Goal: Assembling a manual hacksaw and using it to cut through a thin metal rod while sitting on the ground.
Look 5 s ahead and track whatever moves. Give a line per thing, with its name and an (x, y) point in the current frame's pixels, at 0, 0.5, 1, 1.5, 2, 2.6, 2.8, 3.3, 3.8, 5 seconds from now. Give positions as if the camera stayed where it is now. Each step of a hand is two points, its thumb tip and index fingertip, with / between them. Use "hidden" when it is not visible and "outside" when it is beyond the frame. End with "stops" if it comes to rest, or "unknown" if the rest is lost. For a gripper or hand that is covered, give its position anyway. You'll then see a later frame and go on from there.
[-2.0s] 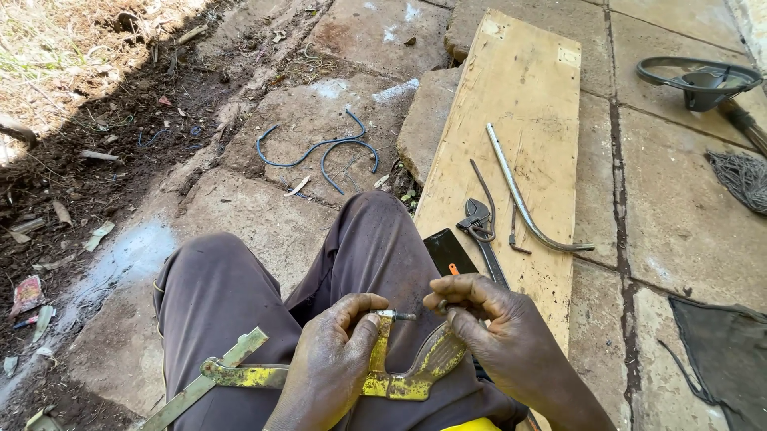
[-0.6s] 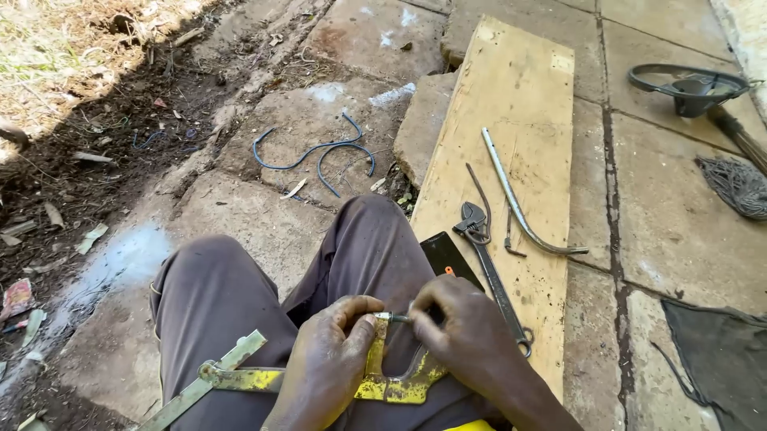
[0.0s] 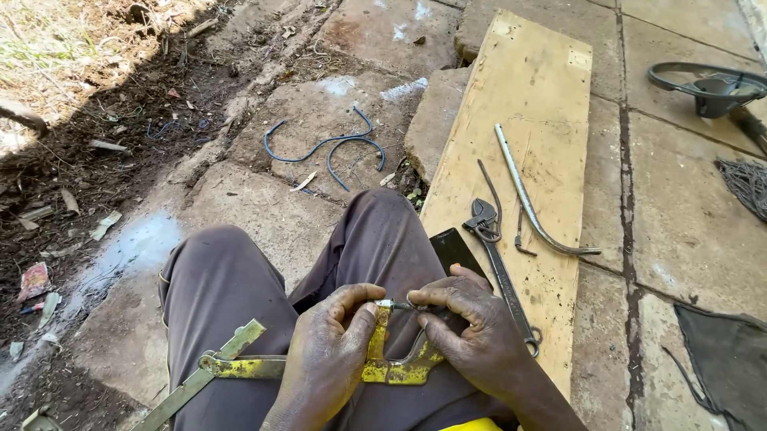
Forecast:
yellow metal hacksaw frame: (273, 368) (273, 369) (274, 370) (275, 370) (354, 380) (361, 377) (363, 377) (270, 369) (268, 372) (267, 361)
left hand: (371, 312)/(385, 301) (370, 312)/(381, 300) (372, 315)/(383, 304) (374, 314)/(383, 302) (345, 329)/(353, 313) (341, 324)/(347, 307) (346, 324)/(354, 306) (365, 319)/(376, 302) (365, 320)/(376, 305) (361, 305)/(373, 292)
right hand: (422, 326)/(412, 301) (417, 321)/(414, 309) (421, 308)/(414, 294) (416, 327)/(408, 306) (416, 319)/(407, 309) (407, 327)/(411, 308) (413, 305)/(418, 322) (406, 330)/(410, 312) (423, 315)/(413, 297) (413, 301)/(411, 287)

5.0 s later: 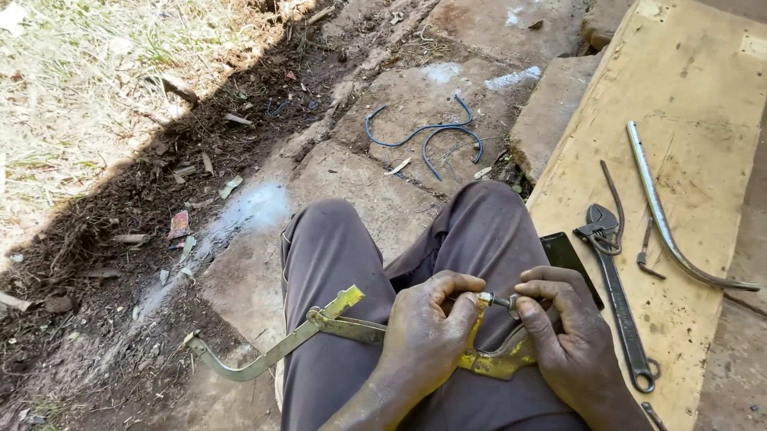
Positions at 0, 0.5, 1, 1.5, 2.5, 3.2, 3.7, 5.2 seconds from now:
left hand: (472, 302)/(483, 290) (465, 306)/(477, 293) (467, 308)/(479, 296) (468, 306)/(480, 296) (461, 307)/(474, 296) (461, 308)/(474, 297) (464, 306)/(477, 295) (456, 306)/(472, 292)
right hand: (522, 309)/(520, 293) (509, 331)/(519, 328) (513, 308)/(518, 293) (510, 322)/(511, 307) (497, 331)/(502, 314) (497, 335)/(510, 333) (494, 339)/(515, 336) (493, 343)/(503, 325)

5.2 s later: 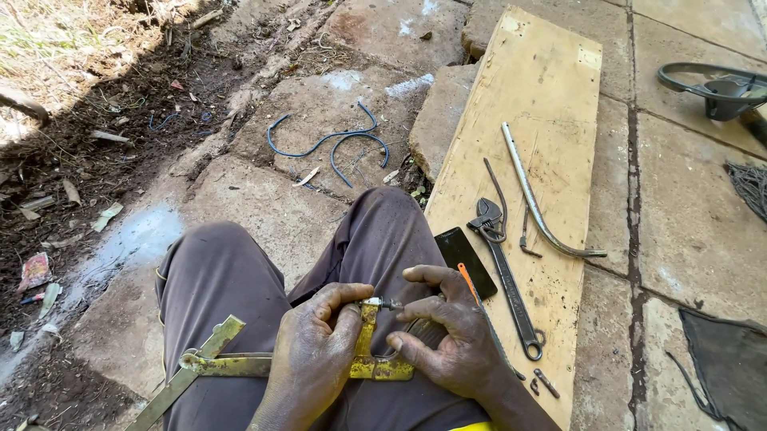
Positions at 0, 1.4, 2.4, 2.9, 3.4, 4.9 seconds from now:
right hand: (394, 344)/(401, 324) (391, 346)/(391, 309) (393, 342)/(396, 332) (391, 334)/(391, 306) (400, 330)/(387, 299) (392, 326)/(388, 302)

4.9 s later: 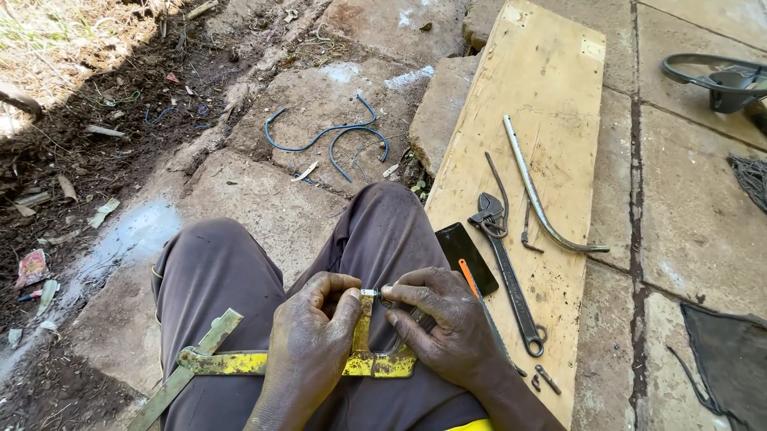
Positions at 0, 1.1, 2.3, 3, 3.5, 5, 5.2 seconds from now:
left hand: (353, 299)/(359, 292) (354, 298)/(359, 291) (354, 298)/(360, 293) (353, 299)/(358, 297) (352, 298)/(358, 295) (337, 303)/(347, 271) (339, 306)/(345, 267)
right hand: (391, 319)/(387, 295) (388, 317)/(386, 291) (388, 309)/(383, 291) (388, 291)/(386, 294) (389, 294)/(381, 294) (377, 303)/(380, 290) (376, 305)/(373, 284)

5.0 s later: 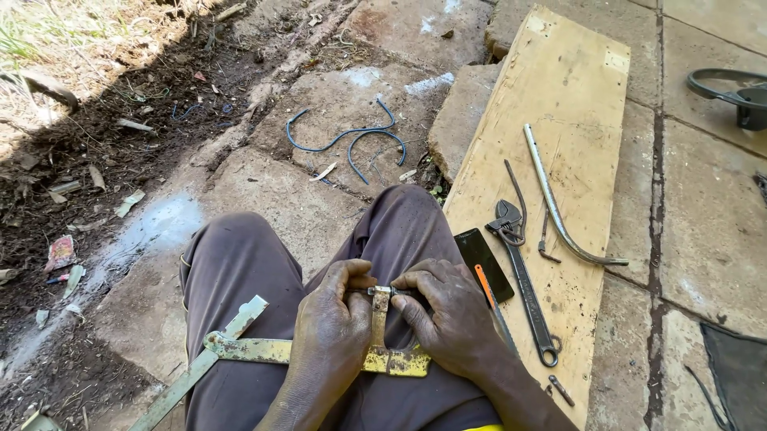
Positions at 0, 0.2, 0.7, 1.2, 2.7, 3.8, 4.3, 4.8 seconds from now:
yellow metal hacksaw frame: (280, 352) (280, 351) (277, 352) (278, 350) (261, 316) (258, 327) (218, 336) (172, 325)
orange-tipped hacksaw blade: (502, 324) (502, 324) (502, 324) (502, 324) (492, 299) (542, 283) (350, 217) (245, 244)
small metal wing nut: (394, 291) (394, 292) (394, 292) (394, 292) (377, 360) (386, 396) hidden hidden
left hand: (356, 300)/(367, 270) (357, 303)/(364, 266) (363, 297)/(368, 287) (362, 293)/(365, 282) (181, 212)/(206, 193) (189, 221)/(219, 207) (149, 203)/(197, 198) (114, 203)/(159, 196)
right hand: (395, 301)/(398, 289) (394, 303)/(391, 283) (397, 305)/(391, 289) (409, 315)/(408, 314) (491, 339)/(483, 314) (556, 253)/(550, 250) (352, 159)/(351, 122) (242, 211)/(236, 214)

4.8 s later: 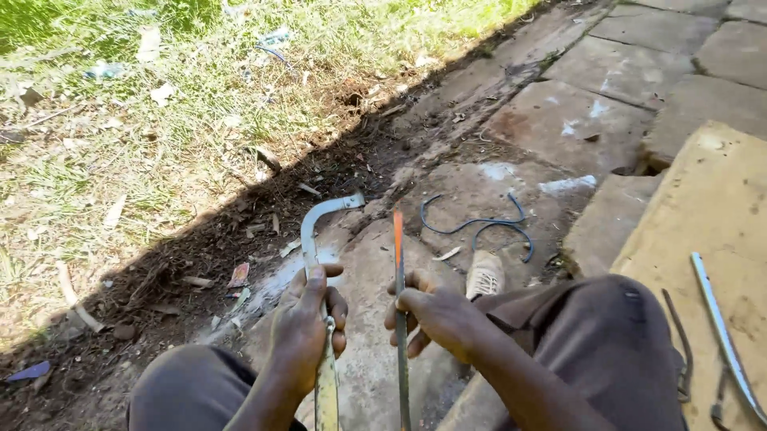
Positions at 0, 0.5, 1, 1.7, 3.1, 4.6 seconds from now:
yellow metal hacksaw frame: (326, 383) (337, 364) (334, 376) (336, 372) (349, 349) (349, 344)
orange-tipped hacksaw blade: (401, 329) (425, 240) (409, 210) (413, 211) (431, 271) (420, 208)
left hand: (314, 270)/(341, 269) (335, 263)/(360, 268) (335, 257)/(362, 262) (338, 256)/(364, 263) (344, 258)/(372, 265) (347, 257)/(373, 269)
right hand: (400, 295)/(390, 294) (394, 204)/(399, 237) (388, 200)/(378, 197) (390, 203)/(384, 201) (389, 212)/(394, 221) (401, 219)/(404, 227)

